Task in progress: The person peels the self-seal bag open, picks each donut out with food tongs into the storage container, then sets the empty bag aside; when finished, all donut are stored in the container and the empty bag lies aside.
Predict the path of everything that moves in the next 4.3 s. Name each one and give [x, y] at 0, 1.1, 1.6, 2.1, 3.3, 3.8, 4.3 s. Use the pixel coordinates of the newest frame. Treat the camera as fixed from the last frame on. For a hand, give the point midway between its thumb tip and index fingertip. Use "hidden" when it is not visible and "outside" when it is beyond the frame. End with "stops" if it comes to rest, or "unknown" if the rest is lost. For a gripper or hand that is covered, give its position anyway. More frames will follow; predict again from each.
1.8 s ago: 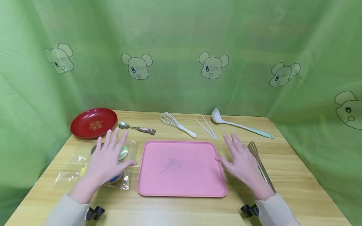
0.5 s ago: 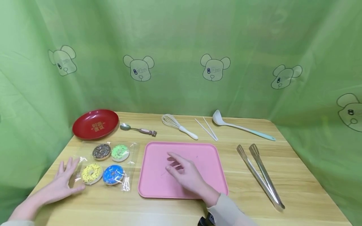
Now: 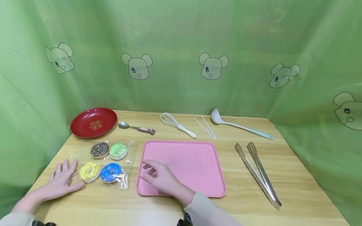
right hand: [150, 167] [129, 184] [131, 184] [137, 178] [136, 172] [138, 171] [144, 172]

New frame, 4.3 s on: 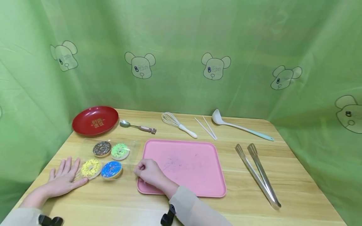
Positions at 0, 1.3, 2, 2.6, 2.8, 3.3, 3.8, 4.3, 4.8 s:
right hand: [144, 170] [139, 165] [147, 163] [141, 156] [141, 156] [149, 156] [147, 153] [145, 149] [153, 150]

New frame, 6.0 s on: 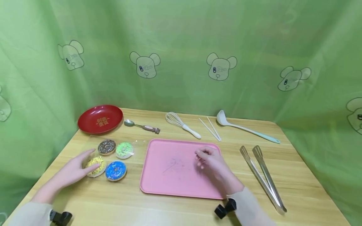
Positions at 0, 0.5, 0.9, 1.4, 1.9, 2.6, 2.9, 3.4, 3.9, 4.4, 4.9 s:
metal food tongs: [264, 178] [264, 178] [264, 178] [264, 178] [264, 177] [268, 169] [260, 163] [233, 155] [204, 156] [180, 165] [172, 166]
left hand: [108, 155] [116, 157] [118, 159] [114, 153] [110, 148] [108, 148] stops
right hand: [204, 151] [250, 162] [278, 174] [283, 175] [273, 176] [273, 169] [264, 162] [240, 156] [212, 157] [191, 165] [180, 166]

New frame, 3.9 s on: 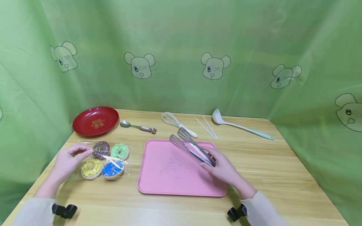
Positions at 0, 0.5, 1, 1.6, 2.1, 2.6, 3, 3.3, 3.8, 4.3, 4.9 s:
metal food tongs: [200, 154] [177, 163] [169, 165] [158, 160] [157, 159] [149, 159] [147, 160] [146, 160] [147, 159] [153, 160] [172, 161]
green frosted donut: [119, 152] [119, 152] [119, 152] [119, 152] [119, 152] [119, 152] [119, 152] [115, 152] [114, 152] [119, 152] [137, 151]
right hand: [208, 155] [188, 163] [177, 165] [167, 160] [165, 160] [159, 161] [157, 160] [156, 160] [157, 160] [164, 161] [183, 162]

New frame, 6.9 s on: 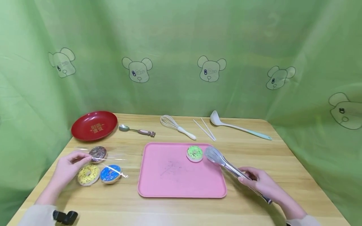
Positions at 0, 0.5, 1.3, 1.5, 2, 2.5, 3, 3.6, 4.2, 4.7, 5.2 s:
metal food tongs: [236, 173] [226, 166] [195, 158] [185, 159] [165, 166] [156, 167] [150, 168] [144, 172] [141, 173] [143, 173] [145, 172]
right hand: [246, 172] [236, 168] [205, 161] [196, 161] [176, 167] [167, 168] [161, 170] [158, 173] [153, 174] [155, 173] [158, 173]

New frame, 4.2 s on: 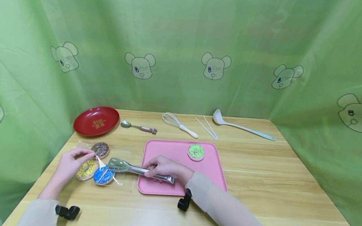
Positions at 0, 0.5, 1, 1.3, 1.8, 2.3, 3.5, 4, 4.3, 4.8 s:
metal food tongs: [141, 171] [143, 170] [146, 170] [151, 168] [161, 168] [153, 168] [139, 171] [135, 171] [145, 167] [171, 169]
blue frosted donut: [104, 175] [104, 175] [104, 175] [104, 175] [104, 175] [104, 175] [104, 175] [100, 174] [110, 167] [139, 164]
right hand: [153, 172] [155, 171] [159, 170] [164, 169] [172, 168] [165, 169] [151, 172] [148, 172] [157, 168] [183, 169]

